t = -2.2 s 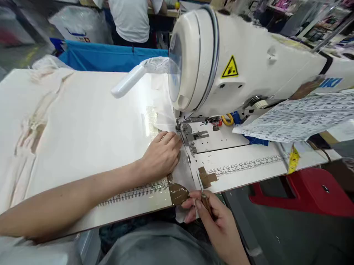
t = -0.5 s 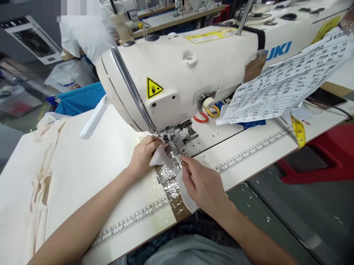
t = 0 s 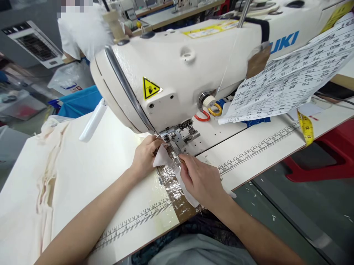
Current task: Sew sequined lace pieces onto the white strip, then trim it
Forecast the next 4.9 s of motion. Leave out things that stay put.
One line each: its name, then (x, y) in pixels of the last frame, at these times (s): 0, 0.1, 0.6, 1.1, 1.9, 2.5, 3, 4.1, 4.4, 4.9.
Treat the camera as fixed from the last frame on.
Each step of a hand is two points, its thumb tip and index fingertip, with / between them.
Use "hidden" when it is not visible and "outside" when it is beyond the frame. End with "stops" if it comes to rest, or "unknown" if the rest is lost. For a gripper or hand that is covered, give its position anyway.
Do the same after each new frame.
wooden-handled awl: (178, 158) (178, 157) (179, 156) (190, 180) (216, 227) (213, 210) (209, 189) (187, 166) (187, 166) (153, 204)
sheer white fabric piece: (169, 162) (169, 162) (169, 159) (175, 167) (187, 181) (191, 198) (189, 189) (178, 180) (177, 180) (164, 179)
left hand: (166, 148)/(166, 146) (166, 147)/(165, 145) (165, 145)/(163, 147) (165, 154)/(171, 151) (161, 164)/(173, 151) (159, 159)/(171, 148) (161, 157)/(173, 152) (164, 158)/(171, 151) (164, 156)/(169, 148) (163, 147)/(167, 151)
right hand: (183, 164)/(179, 157) (183, 163)/(178, 157) (184, 164)/(180, 157) (196, 186)/(191, 183) (215, 234)/(203, 226) (203, 219)/(197, 215) (202, 196)/(197, 193) (184, 172)/(180, 170) (184, 172)/(179, 170) (163, 206)/(147, 195)

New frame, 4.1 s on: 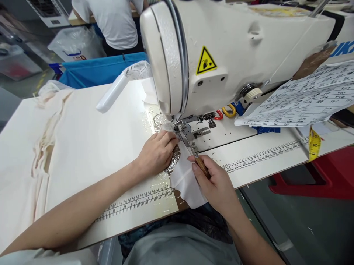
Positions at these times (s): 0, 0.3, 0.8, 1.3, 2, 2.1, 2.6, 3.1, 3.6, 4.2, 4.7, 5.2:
wooden-handled awl: (197, 158) (196, 159) (166, 188) (189, 149) (187, 149) (187, 149) (187, 146) (185, 146) (208, 192) (205, 183) (198, 175) (194, 171)
sheer white fabric piece: (184, 171) (183, 171) (173, 167) (173, 157) (174, 156) (173, 156) (175, 156) (174, 157) (187, 182) (191, 179) (189, 175) (188, 166)
left hand: (173, 147)/(180, 142) (173, 145)/(178, 139) (173, 136)/(174, 141) (174, 132)/(174, 136) (174, 132)/(174, 135) (174, 133)/(174, 135) (174, 133)/(172, 134) (170, 133)/(176, 136) (174, 146)/(180, 141) (178, 155)/(183, 139) (179, 159)/(185, 143) (180, 160)/(186, 146)
right hand: (194, 163)/(187, 162) (194, 164)/(187, 161) (176, 191)/(160, 179) (193, 155)/(187, 148) (190, 154)/(186, 145) (189, 153)/(186, 145) (190, 154)/(187, 145) (189, 153)/(186, 144) (215, 199)/(203, 192) (214, 188)/(202, 180) (205, 182)/(197, 174) (203, 178)/(194, 169)

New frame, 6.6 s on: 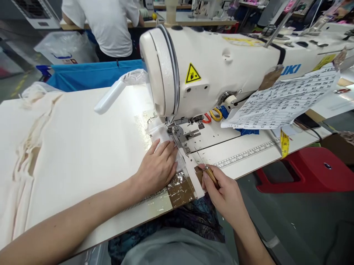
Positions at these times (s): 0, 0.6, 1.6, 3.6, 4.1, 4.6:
wooden-handled awl: (207, 169) (206, 169) (176, 164) hidden hidden (174, 172)
sheer white fabric piece: (162, 138) (160, 135) (157, 126) (150, 112) stops
narrow white elastic strip: (194, 179) (193, 180) (170, 150) (166, 167) stops
left hand: (177, 162)/(177, 149) (177, 163)/(178, 148) (171, 154)/(172, 145) outside outside outside
right hand: (204, 173)/(197, 168) (204, 174)/(197, 167) (176, 167)/(172, 160) unknown

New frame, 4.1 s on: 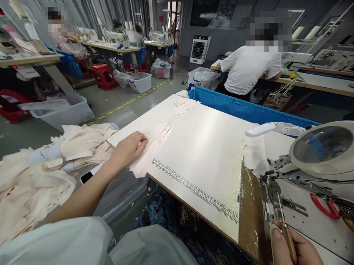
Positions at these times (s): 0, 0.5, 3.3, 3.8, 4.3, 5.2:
wooden-handled awl: hidden (276, 219) hidden hidden hidden outside
sheer white fabric piece: (160, 134) (161, 134) (273, 263) (273, 253) (274, 240) (276, 223)
left hand: (145, 143)/(144, 144) (158, 138)/(157, 142) (266, 203)/(266, 187) (266, 205)/(265, 195) (267, 209)/(264, 198) (266, 205)/(265, 196)

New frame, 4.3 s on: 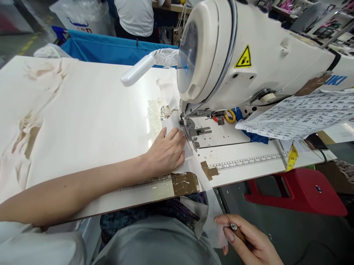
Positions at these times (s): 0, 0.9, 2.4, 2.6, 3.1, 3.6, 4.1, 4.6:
wooden-handled awl: hidden (214, 192) (205, 187) (204, 180) (201, 167) (199, 185) (194, 144) (191, 142)
sheer white fabric piece: (196, 168) (192, 157) (187, 163) (188, 159) (187, 150) (185, 169) (183, 142) (181, 140)
left hand: (185, 150)/(184, 141) (184, 148)/(184, 139) (183, 147)/(185, 136) (183, 148)/(185, 137) (180, 141)/(182, 132) (178, 129)/(181, 131) (182, 131)/(182, 130) (181, 127)/(180, 127)

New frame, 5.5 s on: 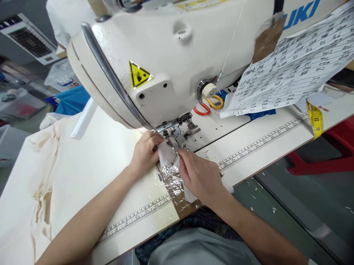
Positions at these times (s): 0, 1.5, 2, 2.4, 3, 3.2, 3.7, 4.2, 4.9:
wooden-handled awl: (178, 153) (217, 197) (214, 194) (205, 184) (189, 167) (189, 166) (184, 163) (143, 206) (184, 161)
sheer white fabric piece: (169, 156) (197, 200) (194, 196) (189, 197) (181, 185) (179, 183) (176, 178) (158, 179) (170, 173)
left hand: (165, 142)/(163, 145) (160, 158)/(171, 145) (161, 151)/(169, 143) (161, 151)/(169, 144) (162, 152)/(169, 144) (162, 153)/(169, 146) (164, 153)/(168, 144) (168, 148)/(168, 147) (163, 140)/(164, 143)
right hand: (182, 158)/(178, 152) (207, 209)/(201, 205) (208, 204)/(202, 195) (201, 193)/(194, 185) (190, 176)/(182, 170) (188, 174)/(181, 168) (185, 171)/(178, 165) (155, 206)/(141, 197) (185, 167)/(182, 156)

